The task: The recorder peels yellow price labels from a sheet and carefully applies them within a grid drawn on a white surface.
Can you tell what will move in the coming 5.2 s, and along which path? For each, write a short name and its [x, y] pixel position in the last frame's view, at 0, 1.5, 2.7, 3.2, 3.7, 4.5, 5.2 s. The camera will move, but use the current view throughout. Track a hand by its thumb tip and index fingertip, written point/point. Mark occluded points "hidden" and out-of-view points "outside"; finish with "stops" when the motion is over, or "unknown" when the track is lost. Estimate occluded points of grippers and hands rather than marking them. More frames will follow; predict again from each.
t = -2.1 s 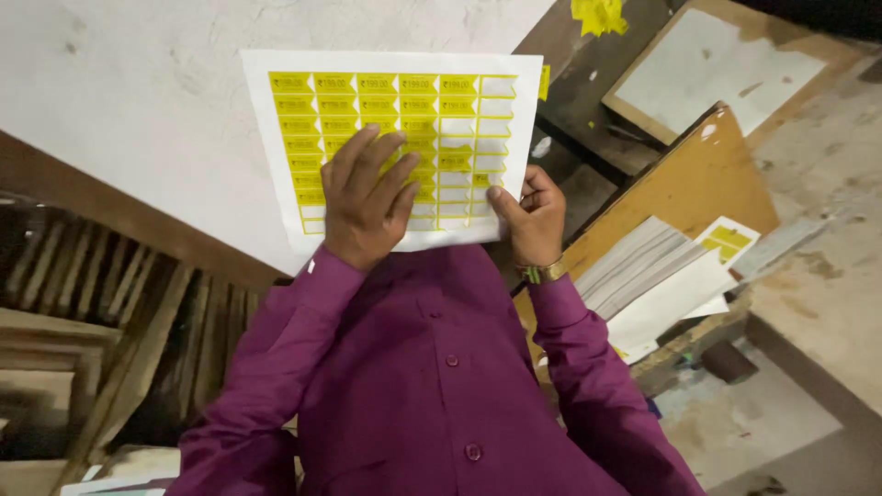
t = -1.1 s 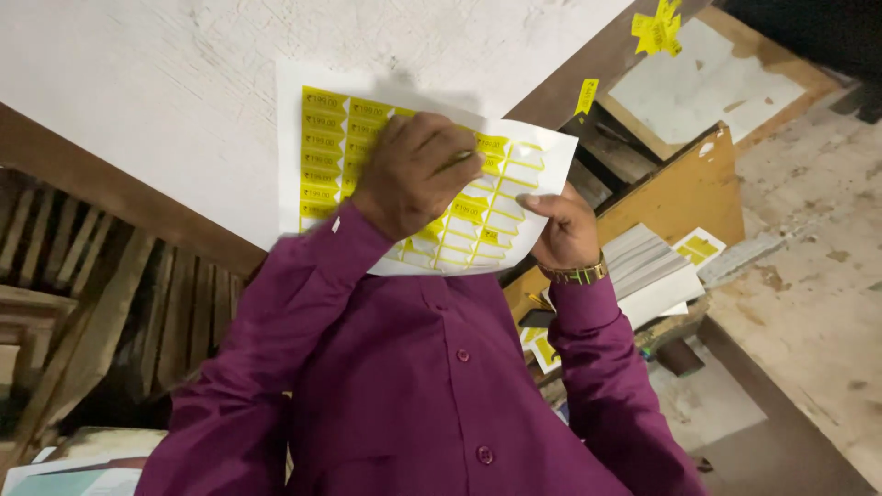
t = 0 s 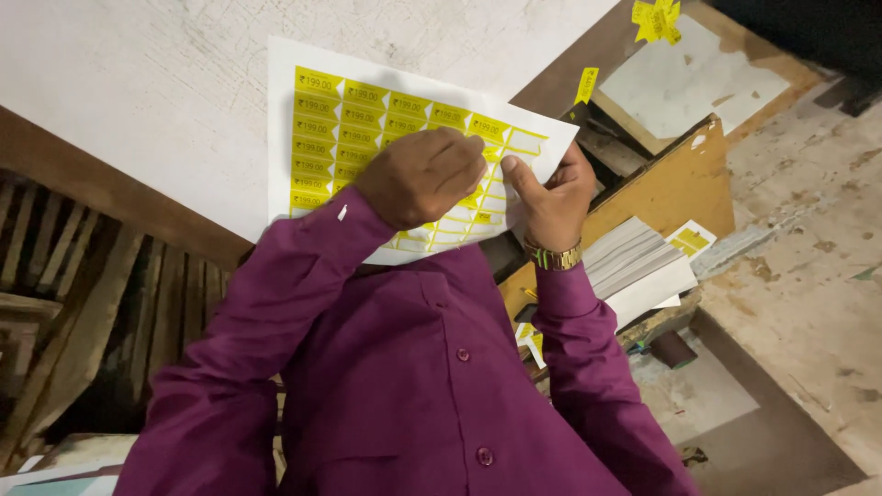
sheet of yellow price labels: [407, 154] [444, 45] stops
yellow price label: [488, 152] [502, 205] outside outside outside outside outside
left hand: [470, 175]/[478, 160] [496, 217]/[495, 201] outside outside outside outside outside
right hand: [510, 159]/[528, 133] [504, 217]/[527, 189] outside outside outside unknown

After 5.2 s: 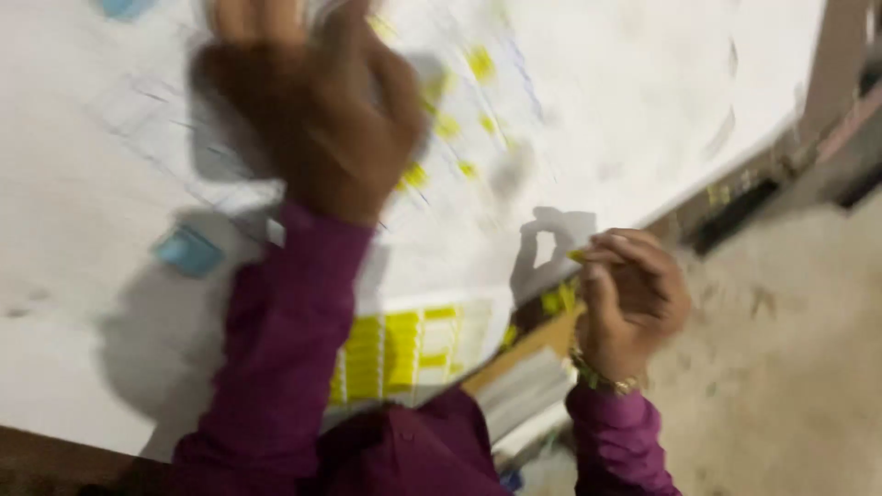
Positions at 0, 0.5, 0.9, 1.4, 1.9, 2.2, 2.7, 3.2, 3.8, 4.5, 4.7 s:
sheet of yellow price labels: [402, 351] [402, 351] [387, 358] [387, 363] [384, 360] [383, 359] [390, 364] [380, 361] stops
yellow price label: [577, 255] [572, 296] hidden hidden hidden hidden hidden hidden hidden hidden hidden
yellow price label: [440, 313] [440, 313] [440, 313] [440, 313] [468, 324] [472, 324] [475, 327] [486, 328] [468, 394] [539, 321] [584, 248]
left hand: [365, 62]/[382, 4] [470, 256]/[471, 238] [426, 354]/[442, 334] [442, 344]/[447, 332] [433, 349]/[437, 330] [432, 346]/[437, 325] [431, 346]/[438, 319] [445, 354]/[443, 339] [446, 385]/[446, 383] [430, 359]/[406, 373] [388, 344]/[371, 349]
right hand: [592, 257]/[612, 240] [577, 298]/[608, 299] [505, 359]/[506, 342] [496, 362]/[479, 319] [490, 356]/[479, 314] [491, 353]/[483, 323] [497, 353]/[489, 313] [476, 336]/[543, 300] [485, 374]/[503, 337] [513, 336]/[546, 302] [546, 297]/[587, 268]

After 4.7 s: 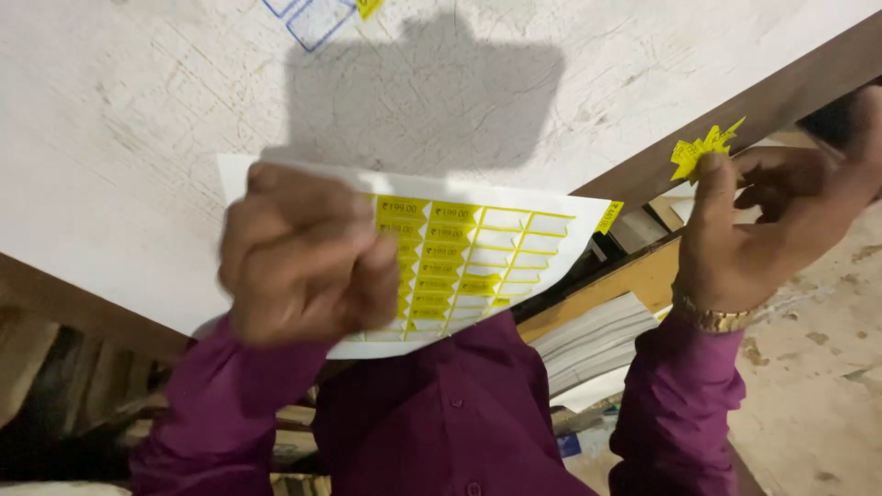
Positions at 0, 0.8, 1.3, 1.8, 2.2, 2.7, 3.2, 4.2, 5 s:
sheet of yellow price labels: [407, 262] [407, 262] [408, 257] [426, 233] [450, 298] [476, 241] [468, 235] [421, 231] [401, 262]
left hand: [404, 246]/[374, 249] [334, 260]/[316, 255] [333, 260]/[321, 250] [372, 396]/[353, 380] [350, 425]/[344, 411] [426, 388]/[414, 384] [454, 406]/[456, 404] [455, 402]/[455, 412] [466, 387]/[487, 387]
right hand: [650, 210]/[739, 164] [579, 317]/[600, 263] [531, 325]/[526, 286] [601, 313]/[634, 273] [517, 365]/[530, 351] [499, 351]/[504, 327] [480, 372]/[467, 339] [501, 326]/[528, 296] [540, 340]/[516, 319]

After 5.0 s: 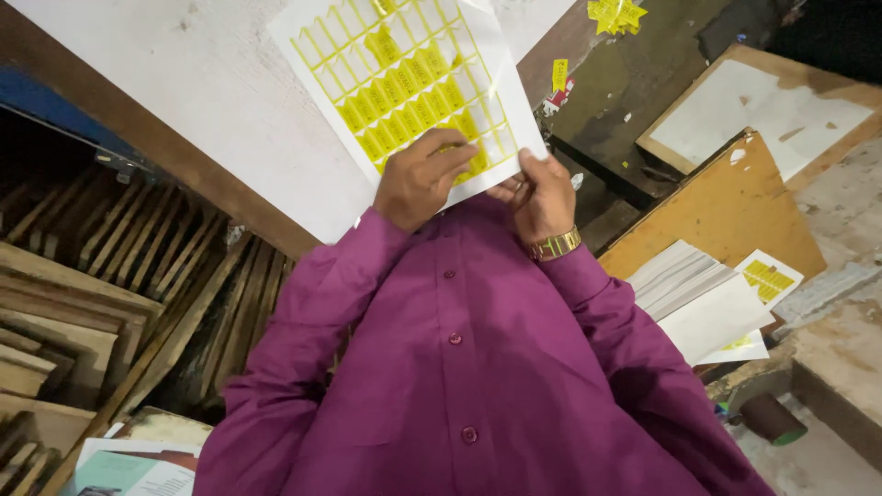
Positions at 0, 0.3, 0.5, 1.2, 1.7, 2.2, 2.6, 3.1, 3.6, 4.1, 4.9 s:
sheet of yellow price labels: [407, 85] [411, 87] [409, 85] [414, 91] [414, 90] [421, 88] [418, 94] [411, 93] [410, 93] [407, 81] [389, 93]
yellow price label: [477, 158] [477, 158] [477, 158] [502, 138] [503, 142] [504, 141] [498, 134] [487, 131] [488, 139] [536, 155] [550, 111]
left hand: [460, 166]/[471, 148] [463, 153]/[485, 140] [469, 151]/[487, 140] [487, 148]/[493, 135] [489, 146]/[494, 136] [483, 147]/[481, 139] [494, 152]/[497, 107] [489, 147]/[493, 82] [491, 155]/[497, 96] [491, 150]/[479, 72] [405, 166]/[432, 125]
right hand: [527, 153]/[509, 149] [501, 173]/[506, 133] [503, 170]/[510, 128] [509, 161]/[516, 131] [508, 162]/[518, 130] [523, 145]/[570, 125] [508, 140]/[505, 149] [500, 143]/[500, 148] [498, 154]/[499, 157] [544, 175]/[537, 172] [558, 142]/[543, 119]

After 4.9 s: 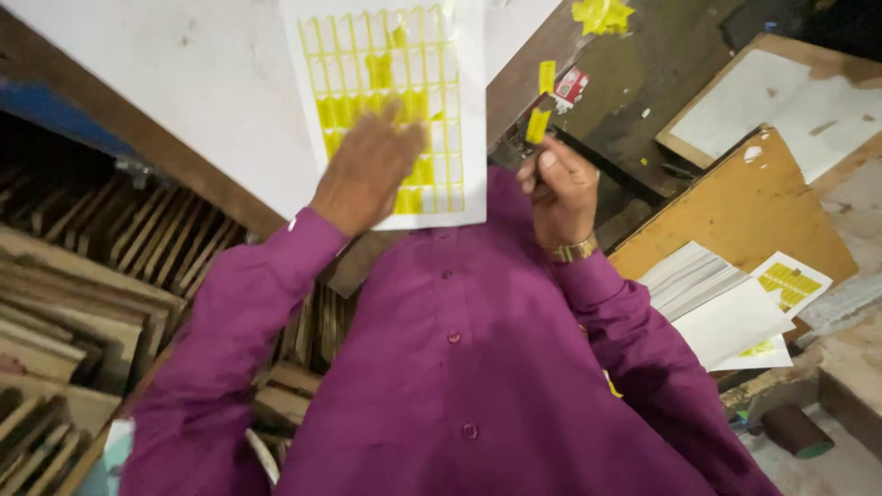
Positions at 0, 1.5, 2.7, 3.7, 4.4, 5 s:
sheet of yellow price labels: [390, 103] outside stops
yellow price label: [537, 125] [490, 214] [462, 232] outside outside hidden
left hand: [404, 175]/[430, 136] [475, 218]/[464, 214] [446, 239]/[453, 230] [342, 102]/[302, 48] [334, 91]/[307, 33] [321, 60]/[307, 27]
right hand: [553, 158]/[540, 135] [518, 214]/[518, 190] [473, 237]/[483, 178] [438, 44]/outside outside outside

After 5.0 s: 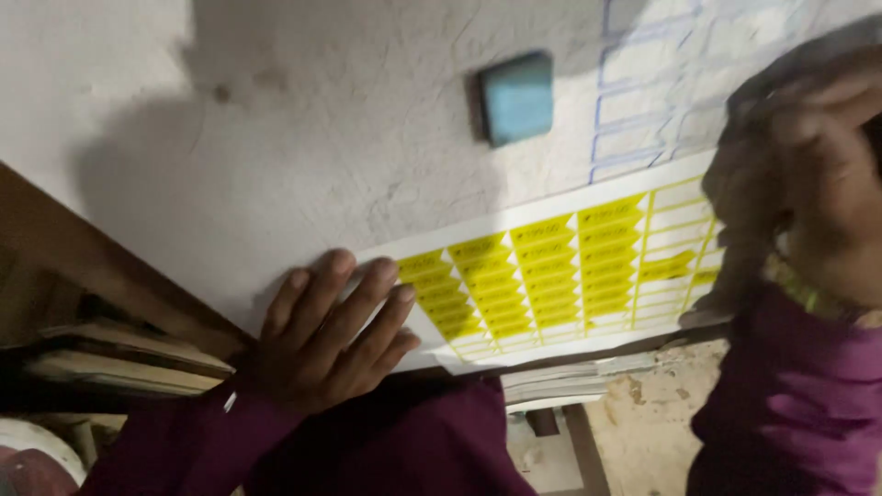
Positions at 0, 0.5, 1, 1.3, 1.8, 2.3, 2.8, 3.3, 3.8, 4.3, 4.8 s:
yellow price label: hidden hidden hidden [701, 391] [732, 344] [725, 294] [710, 198] outside outside outside hidden
small yellow label scrap: hidden hidden hidden hidden hidden hidden [571, 196] [542, 133] [510, 122] [503, 106] hidden
left hand: [410, 344]/[404, 291] [420, 349]/[412, 285] [379, 340]/[384, 309] [368, 379]/[362, 361] [322, 375]/[291, 337] [344, 380]/[333, 332] [451, 271]/[449, 246] [455, 210]/[456, 190] [451, 196]/[480, 146] [458, 183]/[477, 124] [439, 217]/[455, 163]

